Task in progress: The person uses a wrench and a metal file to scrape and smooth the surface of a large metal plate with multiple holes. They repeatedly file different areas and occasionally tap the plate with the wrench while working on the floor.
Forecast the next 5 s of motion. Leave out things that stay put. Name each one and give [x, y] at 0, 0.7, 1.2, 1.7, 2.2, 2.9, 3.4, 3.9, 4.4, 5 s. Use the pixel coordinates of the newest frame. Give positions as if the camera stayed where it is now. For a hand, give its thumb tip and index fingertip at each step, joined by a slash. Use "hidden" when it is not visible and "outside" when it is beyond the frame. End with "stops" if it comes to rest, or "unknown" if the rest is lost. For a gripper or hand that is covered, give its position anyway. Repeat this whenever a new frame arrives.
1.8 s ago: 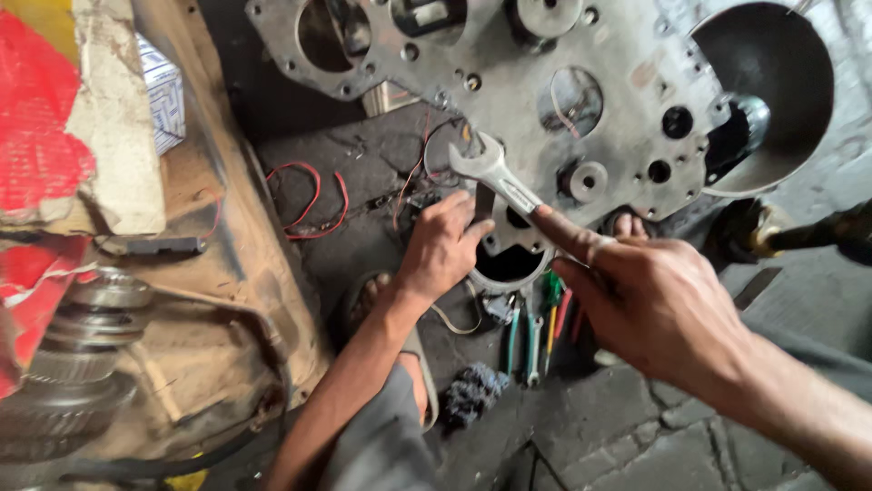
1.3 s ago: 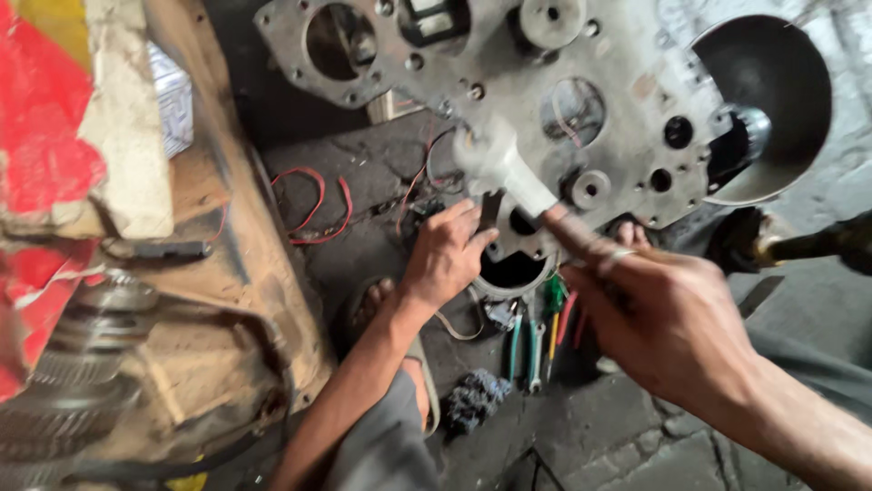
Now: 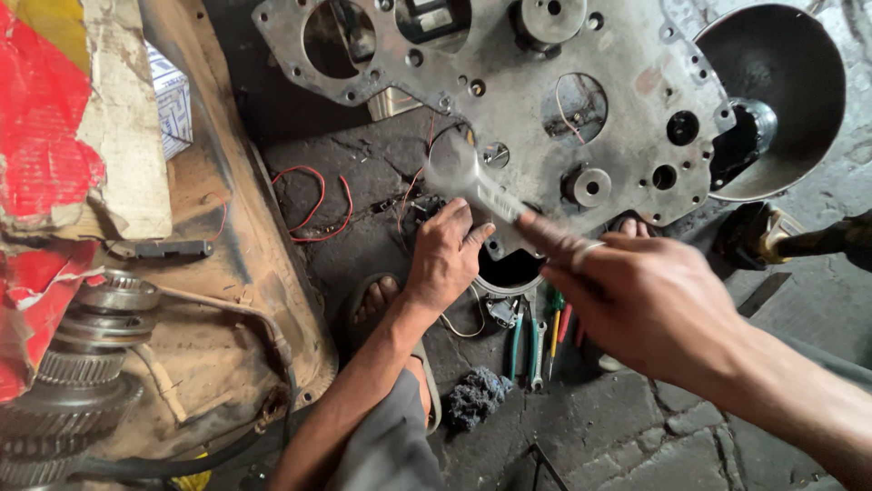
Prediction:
silver open-end wrench: [518, 214] [538, 206] [524, 225] [538, 212] [553, 204] [550, 199] [536, 217] [521, 221] [547, 203] [518, 207]
flat notched metal file blade: [481, 215] [471, 199] [484, 221] [491, 213] [493, 210] [492, 209] [485, 213] [483, 220] [463, 194] [475, 206]
left hand: [490, 223]/[475, 221] [486, 225]/[481, 218] [496, 227]/[490, 216] [496, 228]/[491, 213] [496, 228]/[489, 217] [499, 228]/[485, 216] [497, 226]/[489, 216] [495, 228]/[481, 224] [481, 215]/[475, 200] [487, 215]/[468, 208]
right hand: [548, 289]/[558, 280] [578, 288]/[562, 219] [568, 293]/[548, 230] [566, 279]/[549, 212] [584, 270]/[569, 206] [594, 277]/[576, 217] [571, 286]/[556, 253] [565, 297]/[546, 239] [584, 282]/[564, 208] [551, 268]/[529, 202]

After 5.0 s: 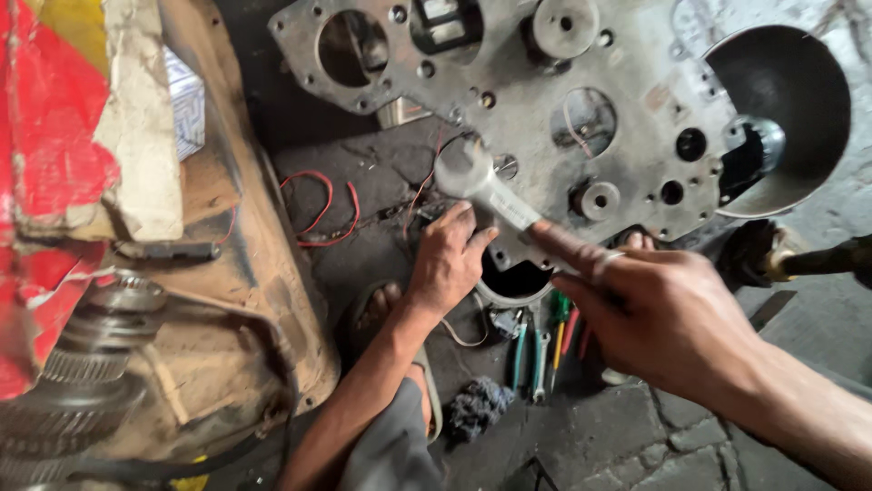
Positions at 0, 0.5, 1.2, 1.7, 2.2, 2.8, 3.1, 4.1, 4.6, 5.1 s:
silver open-end wrench: [527, 220] [520, 224] [525, 224] [530, 227] [539, 175] [511, 195] [524, 174] [528, 165] [523, 101] [532, 107]
flat notched metal file blade: [484, 217] [485, 224] [486, 222] [491, 225] [464, 185] [470, 196] [478, 184] [480, 178] [477, 169] [452, 161]
left hand: [495, 226]/[476, 218] [492, 232]/[484, 220] [496, 237]/[492, 228] [494, 238]/[488, 229] [482, 206]/[462, 208] [481, 206]/[470, 194] [483, 205]/[473, 189] [483, 205]/[472, 199] [482, 206]/[476, 191] [477, 189]/[454, 196]
right hand: [559, 282]/[538, 215] [552, 289]/[532, 220] [557, 292]/[540, 230] [561, 290]/[543, 228] [577, 257]/[564, 184] [564, 259]/[581, 261] [550, 248]/[559, 225] [564, 240]/[577, 228] [568, 190]/[599, 201] [570, 189]/[559, 131]

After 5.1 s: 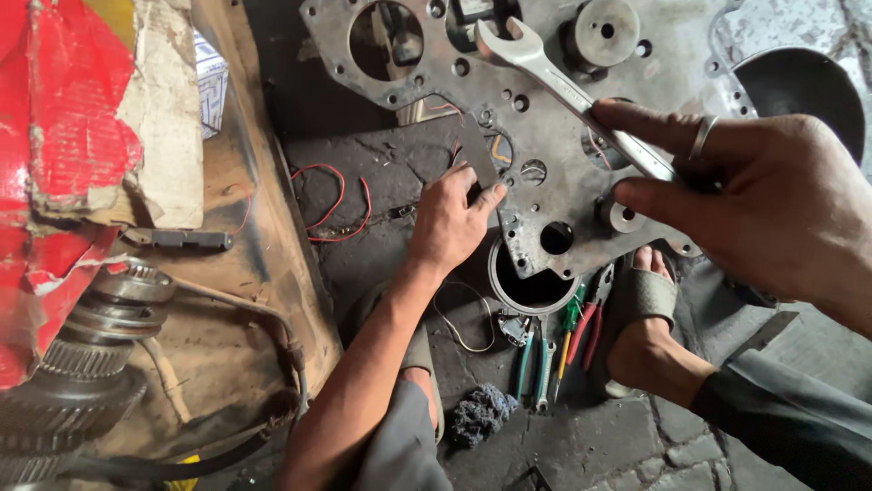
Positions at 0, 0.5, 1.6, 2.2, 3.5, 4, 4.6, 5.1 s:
silver open-end wrench: [583, 105] [543, 152] [534, 162] outside [552, 59] [548, 82] [559, 62] [552, 93]
flat notched metal file blade: [478, 155] [487, 166] [492, 169] [426, 107] [497, 119] [506, 125] [504, 126] [507, 139]
left hand: [502, 187]/[477, 192] [503, 191]/[485, 194] [505, 187]/[487, 192] [459, 179]/[455, 147] [493, 155]/[482, 128] [502, 159]/[488, 130] [497, 163]/[486, 135] [496, 168]/[487, 145]
right hand: [617, 195]/[608, 132] [618, 221]/[611, 170] [587, 241]/[580, 181] [822, 193]/[827, 104] [598, 138]/[568, 62] [602, 153]/[590, 134] [609, 158]/[612, 154] [593, 180]/[595, 169]

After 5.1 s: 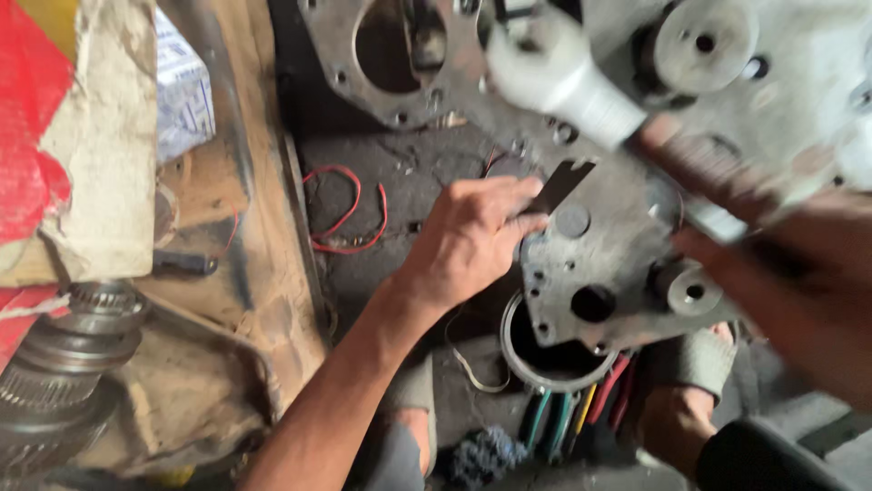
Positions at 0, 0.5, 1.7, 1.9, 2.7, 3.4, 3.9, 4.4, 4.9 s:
silver open-end wrench: [635, 132] [593, 181] [597, 206] [561, 238] [556, 232] [738, 200] [750, 142] [712, 162] [681, 179]
flat notched metal file blade: [560, 187] [551, 202] [479, 220] [479, 237] [484, 240] [585, 180] [608, 180] [611, 193] [606, 201]
left hand: [539, 222]/[531, 192] [549, 219]/[525, 193] [522, 238]/[505, 236] [521, 244]/[509, 241] [528, 241]/[520, 238] [566, 236]/[571, 188] [560, 236]/[569, 195] [571, 240]/[582, 188] [572, 241]/[585, 199]
right hand: [672, 267]/[677, 246] [664, 267]/[649, 184] [686, 304]/[647, 210] [657, 311]/[604, 234] [642, 308]/[640, 293] [788, 297]/[765, 215] [741, 263]/[747, 180] [719, 258]/[719, 179] [723, 276]/[711, 205]

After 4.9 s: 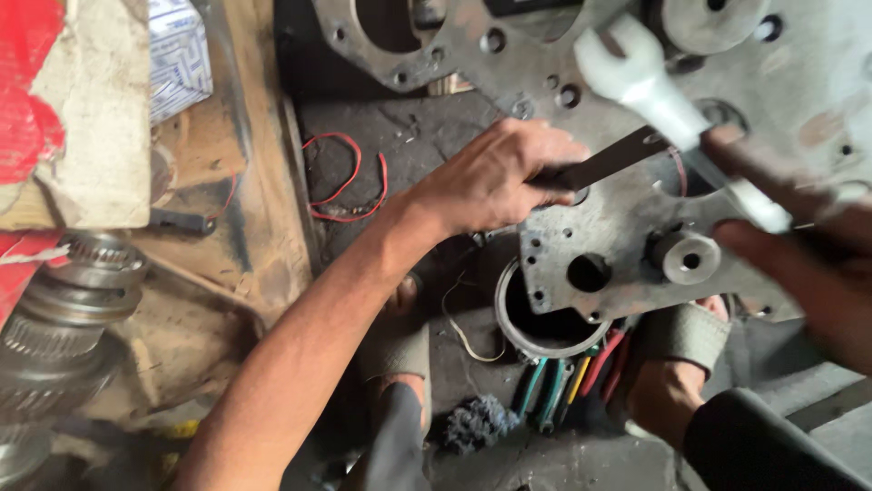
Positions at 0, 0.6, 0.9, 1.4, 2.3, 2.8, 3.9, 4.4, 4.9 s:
silver open-end wrench: [698, 139] [759, 102] [748, 108] [766, 106] [750, 114] [699, 136] [471, 181] [448, 179] [475, 201]
flat notched metal file blade: [616, 158] [633, 147] [630, 153] [628, 155] [565, 136] [478, 175] hidden hidden [505, 185]
left hand: [579, 202]/[594, 156] [576, 200]/[591, 150] [574, 197]/[598, 152] [570, 209]/[585, 162] [564, 184]/[549, 146] [526, 195]/[510, 196] [512, 216]/[484, 247] [520, 218]/[496, 227] [523, 219]/[504, 236]
right hand: [735, 241]/[727, 167] [741, 225]/[744, 148] [770, 235]/[763, 150] [746, 220]/[754, 129] [763, 230]/[778, 133] [731, 256]/[724, 166] [588, 263]/[489, 187] [632, 263]/[644, 236] [584, 278]/[530, 215]

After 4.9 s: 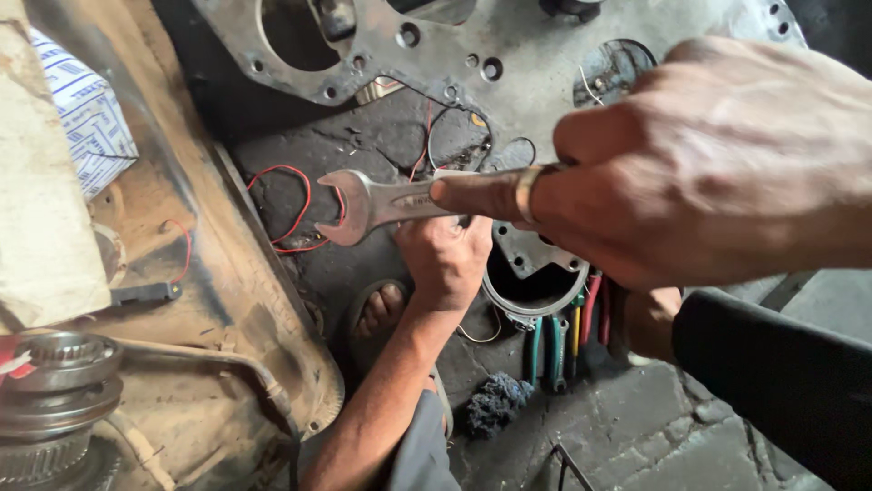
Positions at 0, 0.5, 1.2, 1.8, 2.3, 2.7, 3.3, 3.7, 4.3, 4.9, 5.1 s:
silver open-end wrench: [431, 198] [441, 189] [431, 189] outside outside outside outside outside outside outside outside
flat notched metal file blade: [456, 175] hidden hidden [431, 142] outside [845, 23] [808, 8] [798, 21] [806, 8] stops
left hand: [483, 201]/[470, 221] [484, 197]/[464, 198] [485, 199]/[466, 206] [488, 168]/[481, 147] outside/[865, 21] [842, 64]/[828, 44] [793, 58]/[775, 42] [791, 59]/[778, 40] [794, 57]/[778, 41] [792, 61]/[787, 24] [791, 59]/[781, 26]
right hand: [545, 236]/[483, 195] [573, 233]/[509, 191] [579, 225]/[523, 199] outside outside outside outside outside outside outside outside

